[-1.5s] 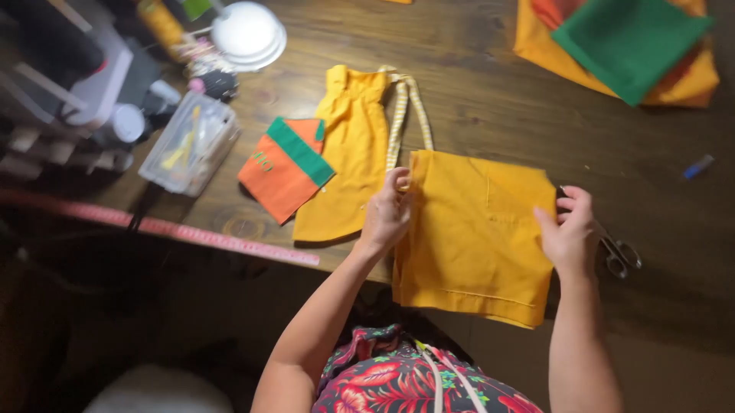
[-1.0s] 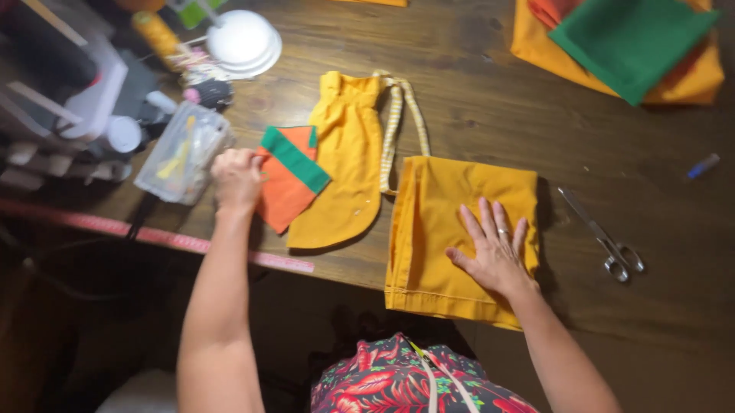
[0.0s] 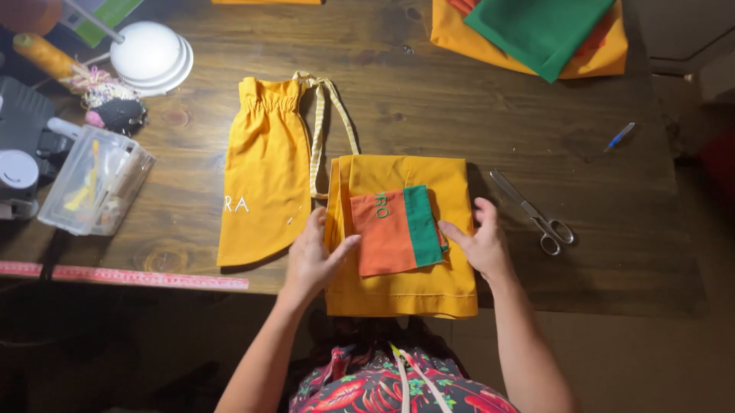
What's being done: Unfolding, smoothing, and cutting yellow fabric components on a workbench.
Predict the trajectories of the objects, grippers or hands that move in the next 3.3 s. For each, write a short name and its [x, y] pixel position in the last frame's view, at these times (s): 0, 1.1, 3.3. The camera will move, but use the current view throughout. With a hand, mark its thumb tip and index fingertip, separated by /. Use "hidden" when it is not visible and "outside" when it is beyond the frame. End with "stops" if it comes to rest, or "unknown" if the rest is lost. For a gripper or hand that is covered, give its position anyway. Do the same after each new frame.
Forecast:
small folded yellow hemmed cloth: [401, 236] [346, 234] outside
orange and green embroidered pocket piece: [396, 231] [354, 253] outside
left hand: [358, 238]/[323, 209] [159, 294]/[119, 248] outside
right hand: [443, 224]/[479, 202] [377, 238]/[380, 229] [167, 257]/[176, 253]

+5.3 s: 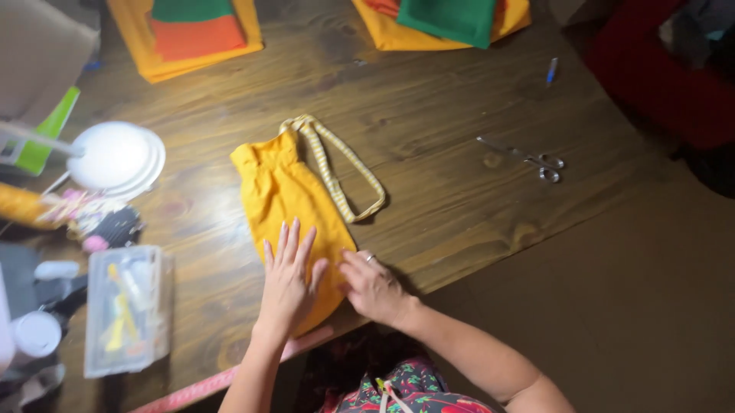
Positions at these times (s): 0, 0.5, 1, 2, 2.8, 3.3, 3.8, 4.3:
folded green fabric: [448, 18] [448, 18] [448, 18] outside [442, 40] outside outside outside
folded orange fabric: [385, 8] [385, 8] [385, 8] [385, 8] [421, 90] outside outside outside
large yellow fabric remnant: [413, 34] [413, 34] [413, 34] [430, 77] [432, 124] [426, 140] [417, 142] [440, 123]
left hand: [325, 263]/[314, 231] [284, 249]/[273, 220] [367, 172]/[353, 149] [388, 98]/[377, 111] [394, 179]/[388, 180] [380, 232]/[353, 252] [346, 143]/[322, 149] [386, 129]/[384, 123]
right hand: [337, 283]/[339, 268] [423, 194]/[428, 176] [521, 131]/[519, 118] outside [436, 82]/[423, 76] outside [453, 82]/[450, 55] [516, 30]/[519, 17]

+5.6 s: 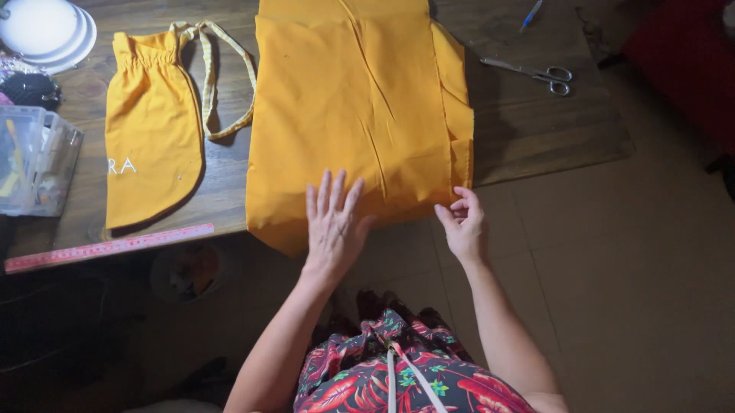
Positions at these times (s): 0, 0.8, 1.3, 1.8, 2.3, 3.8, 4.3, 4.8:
large yellow fabric remnant: [356, 126] [307, 112] [305, 121] [348, 107] [369, 78] [400, 26] [318, 18] [332, 44]
left hand: [374, 218]/[362, 180] [145, 84]/[154, 81] [131, 156]/[88, 122] [282, 139]/[270, 121] [181, 10]/[178, 23] outside outside outside/[19, 67]
right hand: [440, 207]/[457, 191] [368, 176]/[377, 142] [439, 129]/[459, 109] outside [425, 66]/[447, 23] unknown

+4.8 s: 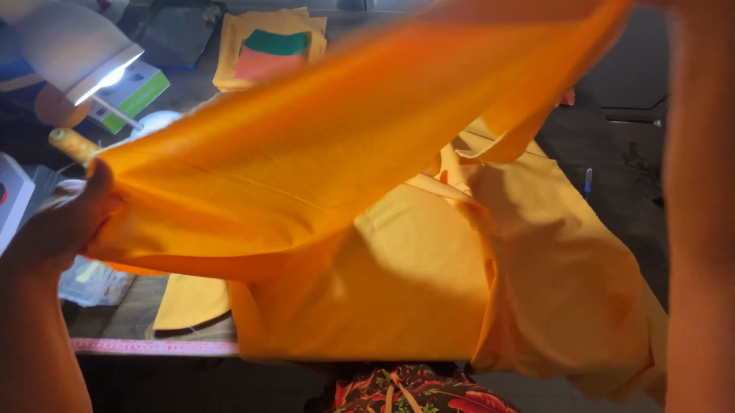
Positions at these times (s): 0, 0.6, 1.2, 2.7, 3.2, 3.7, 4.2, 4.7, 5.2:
large yellow fabric remnant: [390, 206] [403, 253] [420, 248] hidden [293, 205] [353, 178] [390, 239] [380, 252] [366, 251]
left hand: [115, 163]/[121, 211] [186, 261]/[171, 260] [271, 244]/[256, 223] unknown

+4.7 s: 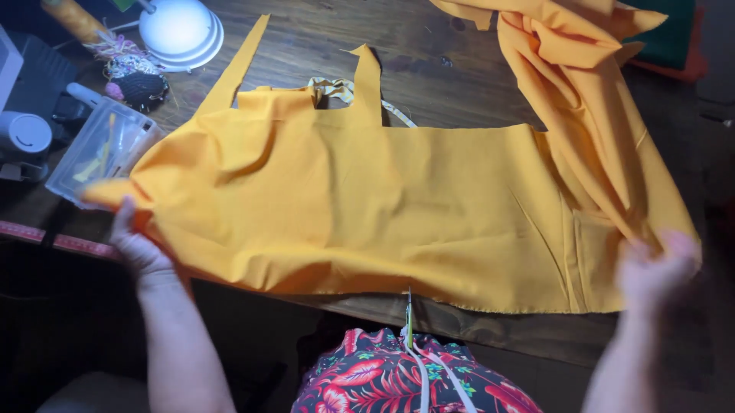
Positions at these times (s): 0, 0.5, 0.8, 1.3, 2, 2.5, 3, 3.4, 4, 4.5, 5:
gathered yellow apron with striped ties: [281, 100] [281, 100] [281, 100] [312, 94] outside outside outside outside outside outside [478, 134]
large yellow fabric remnant: [413, 206] [382, 199] [357, 197] [363, 214] [403, 213] [421, 209] [453, 205] [443, 211] [418, 189] [372, 158] [448, 219]
left hand: [132, 198]/[140, 177] [135, 240]/[83, 243] [119, 267]/[75, 277] [117, 298]/[84, 275] [152, 264]/[134, 266] [229, 207]/[219, 215] [231, 173]/[239, 159] [296, 144]/[274, 139] [294, 151]/[271, 118] [280, 102]/[259, 73] [279, 139]/[249, 100]
right hand: [637, 242]/[651, 227] [489, 172]/[489, 174] [343, 93]/[341, 90] [334, 94]/[339, 93] outside [513, 186]/[533, 153] [437, 267]/[445, 213] [394, 290]/[390, 230] [360, 144]/[367, 108] outside [628, 114]/[600, 114]

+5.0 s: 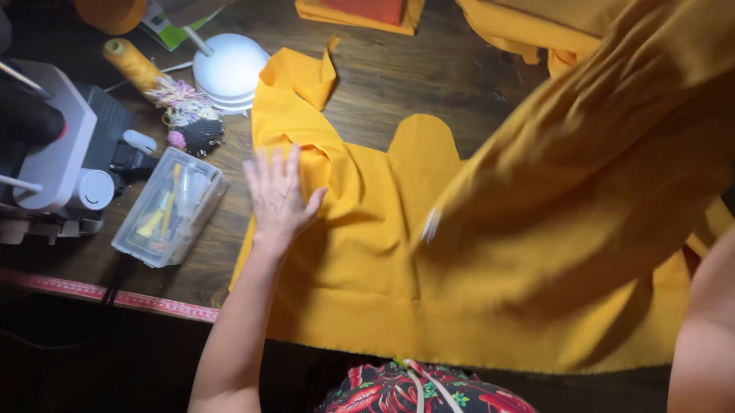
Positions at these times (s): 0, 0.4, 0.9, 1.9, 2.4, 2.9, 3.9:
gathered yellow apron with striped ties: [563, 195] [437, 262] [451, 272] [435, 270] [441, 264] [445, 273] [435, 274]
left hand: [337, 192]/[306, 152] [405, 292]/[389, 244] [415, 326]/[409, 286] [429, 253]/[430, 224] [425, 242]/[424, 210] [434, 248]/[433, 221] [417, 179]/[406, 165]
right hand: outside/[702, 183] [483, 196]/[500, 178] [476, 224]/[494, 192] [476, 216]/[488, 199] [464, 221]/[448, 206] unknown

